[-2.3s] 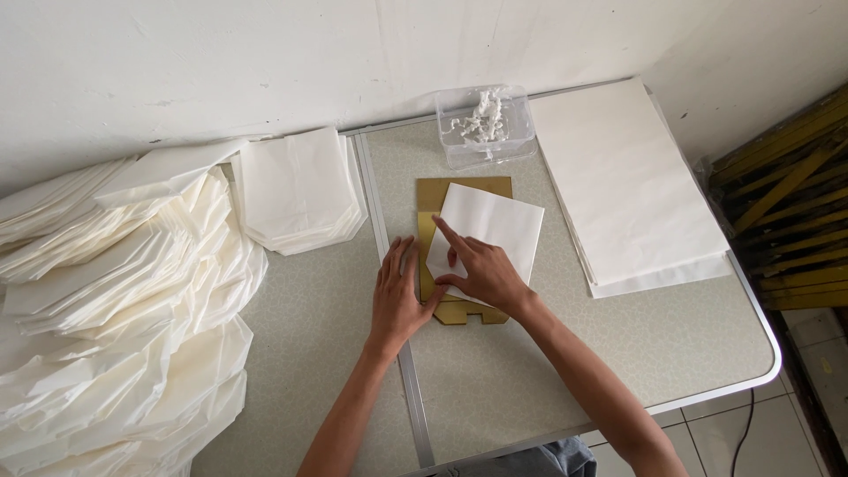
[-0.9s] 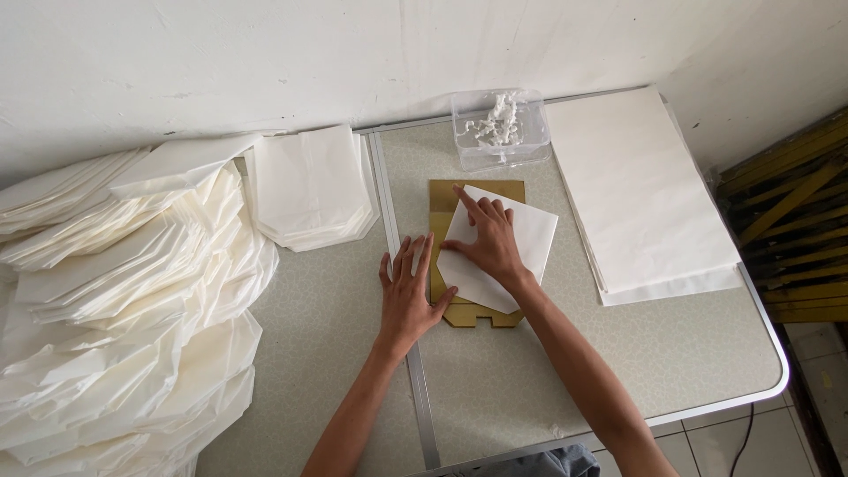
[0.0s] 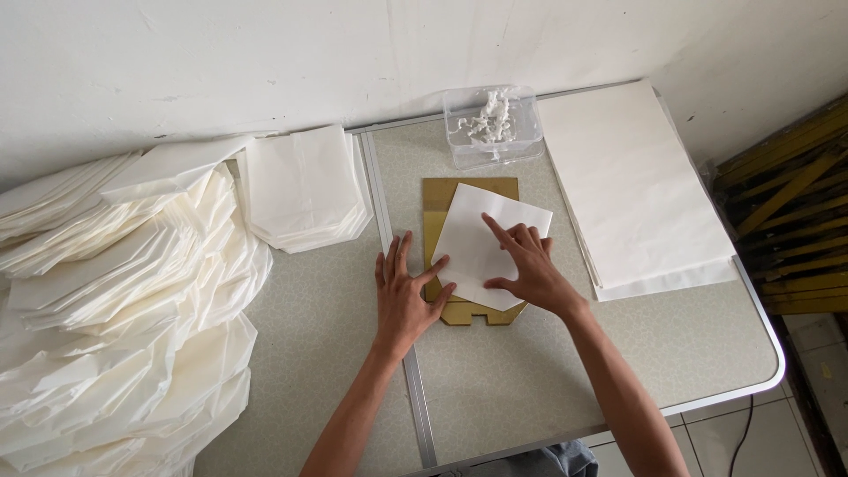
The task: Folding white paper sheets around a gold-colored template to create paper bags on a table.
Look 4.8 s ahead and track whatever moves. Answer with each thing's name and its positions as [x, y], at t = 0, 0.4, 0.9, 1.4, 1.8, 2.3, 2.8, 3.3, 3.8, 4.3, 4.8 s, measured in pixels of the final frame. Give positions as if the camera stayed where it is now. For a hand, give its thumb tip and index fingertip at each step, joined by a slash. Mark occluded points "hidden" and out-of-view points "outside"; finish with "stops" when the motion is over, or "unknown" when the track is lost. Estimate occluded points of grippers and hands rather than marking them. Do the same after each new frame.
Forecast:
folded white paper bag: [490, 245] [492, 247] [497, 251] [499, 252] [471, 247] [458, 239] [459, 247] [442, 234] [364, 183] [297, 185] [302, 184]
left hand: [453, 284]/[448, 260] [455, 287]/[445, 256] [457, 290]/[444, 258] [458, 290]/[446, 259] [435, 273]/[423, 256] [426, 269]/[401, 246] [439, 279]/[425, 255] [407, 272]/[375, 238] [403, 267]/[419, 302] [417, 276]/[404, 310] [420, 275]/[407, 310]
right hand: [479, 290]/[485, 220] [434, 264]/[441, 199] [456, 286]/[466, 217] [487, 311]/[495, 231] [479, 292]/[477, 222] [478, 264]/[501, 218] [482, 263]/[495, 220] [489, 255]/[504, 209] [415, 198]/[433, 156] [342, 191]/[350, 139] [354, 190]/[358, 148]

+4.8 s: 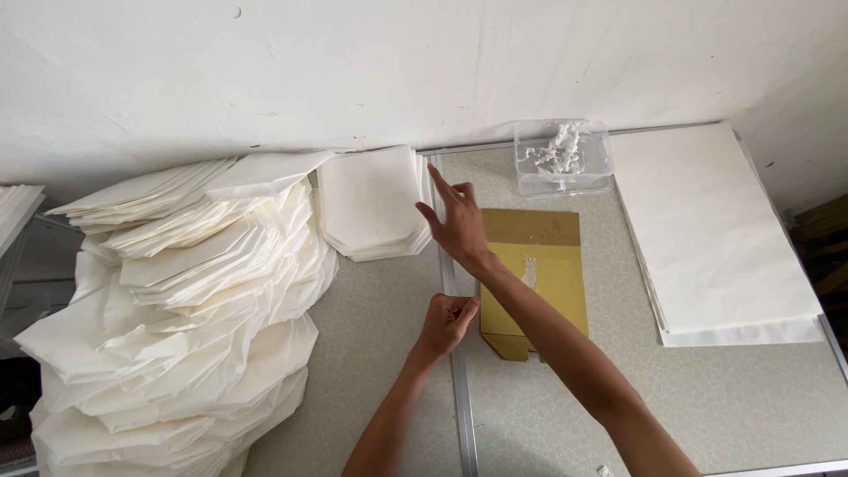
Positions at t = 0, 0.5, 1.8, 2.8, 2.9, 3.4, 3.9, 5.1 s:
gold cardboard template: [533, 281] [529, 285] [458, 181] [503, 277] [501, 276] [544, 255] [519, 269] [519, 277]
white paper sheet: [713, 221] [713, 221] [546, 265] [529, 359] [529, 359] [505, 347] [515, 333] [513, 326]
left hand: [478, 295]/[461, 328] [529, 382]/[535, 311] [443, 299]/[456, 272] [496, 340]/[513, 330] [500, 340]/[509, 323] [488, 307]/[466, 279] [470, 283]/[475, 267] [470, 280]/[475, 274]
right hand: [421, 207]/[429, 169] [615, 243]/[625, 217] [528, 323]/[507, 305] [549, 286]/[573, 236] [549, 283]/[577, 234] [598, 271]/[622, 230] [572, 277]/[595, 231] [563, 277]/[588, 238]

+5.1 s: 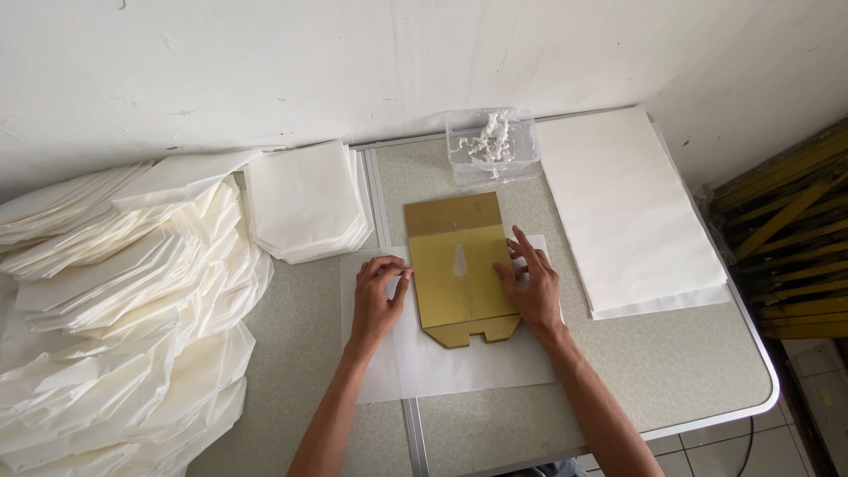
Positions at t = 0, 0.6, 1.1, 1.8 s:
left hand: [408, 275]/[413, 269] [408, 279]/[413, 258] [405, 278]/[400, 246] [412, 282]/[401, 245]

